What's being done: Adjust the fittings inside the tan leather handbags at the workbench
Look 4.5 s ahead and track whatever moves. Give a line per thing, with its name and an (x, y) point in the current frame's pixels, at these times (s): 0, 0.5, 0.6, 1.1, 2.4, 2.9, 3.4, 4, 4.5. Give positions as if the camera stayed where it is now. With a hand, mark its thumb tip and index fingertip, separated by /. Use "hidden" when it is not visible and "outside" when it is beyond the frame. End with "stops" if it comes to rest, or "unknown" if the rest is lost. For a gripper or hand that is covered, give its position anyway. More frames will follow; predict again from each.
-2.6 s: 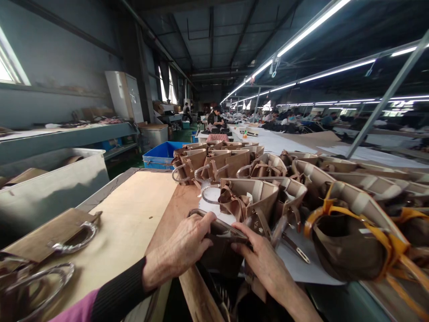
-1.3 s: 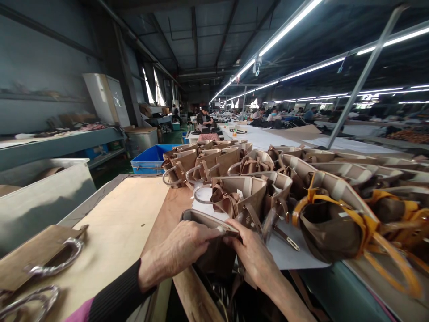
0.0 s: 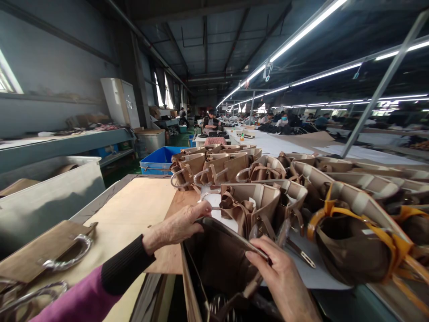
tan leather handbag: (220, 273) (222, 267) (223, 267) (213, 270) (216, 282) (215, 281) (211, 280) (223, 291) (225, 292)
left hand: (196, 230)/(211, 217) (209, 228)/(218, 222) (210, 227)/(218, 222) (203, 227)/(209, 227) (205, 226)/(203, 236) (205, 227)/(203, 238) (206, 230)/(209, 237) (213, 234)/(205, 243) (215, 234)/(208, 243)
right hand: (248, 251)/(247, 253) (254, 252)/(248, 243) (254, 251)/(248, 244) (248, 242)/(241, 241) (238, 252)/(236, 236) (236, 240)/(235, 247) (225, 231)/(218, 237) (253, 253)/(251, 262) (259, 254)/(256, 268)

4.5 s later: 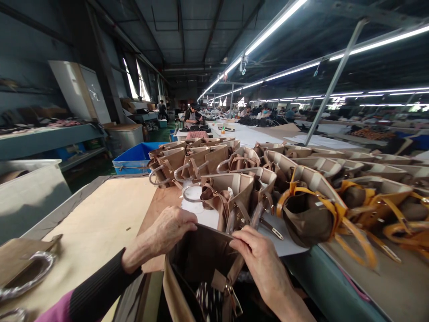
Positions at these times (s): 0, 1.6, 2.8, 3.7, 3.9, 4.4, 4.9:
tan leather handbag: (202, 277) (183, 274) (176, 248) (180, 248) (182, 246) (180, 249) (187, 245)
left hand: (194, 225)/(187, 235) (138, 260)/(148, 255) (162, 228)/(165, 220) (175, 211)/(177, 216) (173, 212)/(173, 218) (165, 222)/(165, 229) (172, 227)/(186, 222)
right hand: (233, 237)/(232, 249) (213, 243)/(223, 261) (184, 208)/(185, 215) (188, 204)/(187, 211) (195, 215)/(194, 200) (204, 219)/(203, 226) (207, 221)/(205, 228)

